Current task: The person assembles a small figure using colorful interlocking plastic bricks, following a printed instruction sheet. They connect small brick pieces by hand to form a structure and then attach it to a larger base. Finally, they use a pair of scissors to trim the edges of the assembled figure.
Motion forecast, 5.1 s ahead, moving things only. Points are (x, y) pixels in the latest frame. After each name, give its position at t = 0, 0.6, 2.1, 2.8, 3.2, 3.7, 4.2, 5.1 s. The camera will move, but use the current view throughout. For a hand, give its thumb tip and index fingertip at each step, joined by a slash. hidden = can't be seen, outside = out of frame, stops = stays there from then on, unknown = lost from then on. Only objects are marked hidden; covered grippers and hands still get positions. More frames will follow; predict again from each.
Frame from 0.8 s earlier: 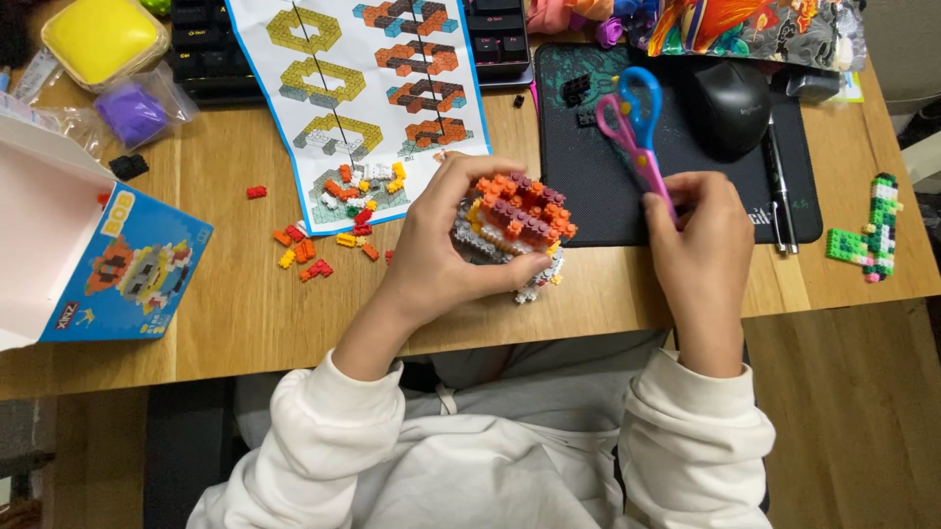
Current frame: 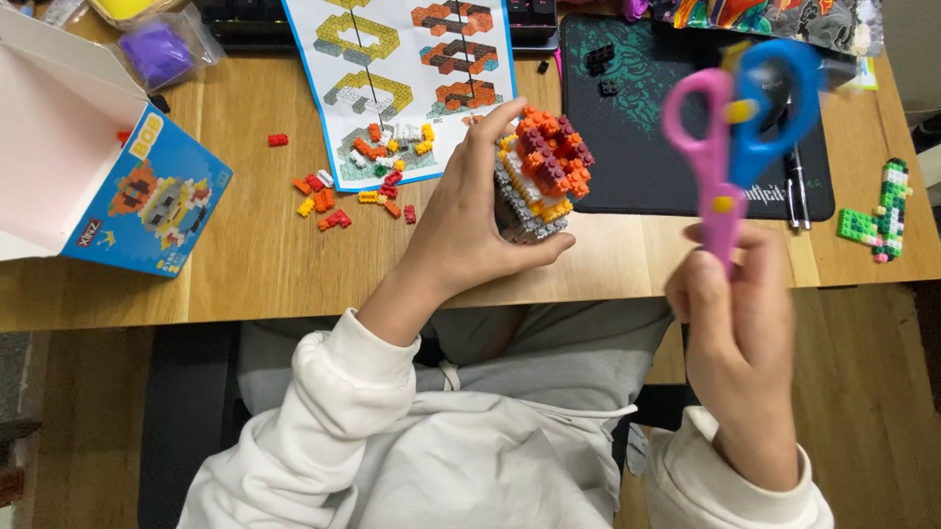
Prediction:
pink and blue scissors: (734, 144) (876, 184) hidden (633, 184) (634, 175) (635, 163) (774, 134) (814, 203)
left hand: (567, 241)/(520, 107) (570, 244)/(522, 130) (567, 242)/(516, 129) (574, 241)/(523, 128) (573, 239)/(521, 127) (573, 237)/(522, 126) (538, 237)/(523, 96) (543, 227)/(521, 110)
right hand: (707, 256)/(696, 244) (808, 301)/(781, 275) unknown

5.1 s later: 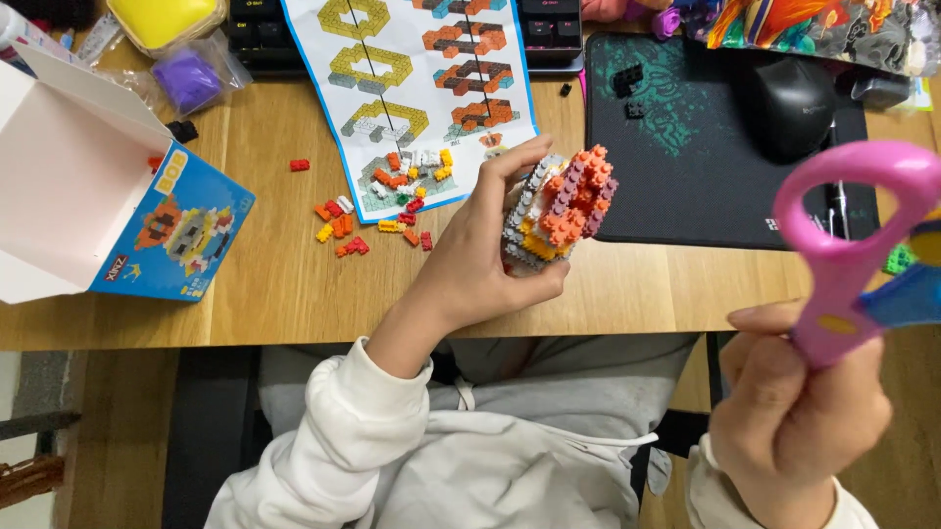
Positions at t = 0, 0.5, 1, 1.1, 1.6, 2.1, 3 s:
pink and blue scissors: (864, 257) (689, 164) (664, 169) (816, 175) (723, 213) (667, 234) (868, 221)
left hand: (565, 265)/(545, 147) (575, 254)/(553, 154) (572, 253)/(553, 155) (571, 250)/(553, 156) stops
right hand: (762, 321)/(725, 314) (720, 278)/(691, 272) (699, 275)/(680, 267) (750, 294)/(719, 280) (718, 313)/(694, 296) (699, 326)/(676, 312) (799, 292)/(753, 278)

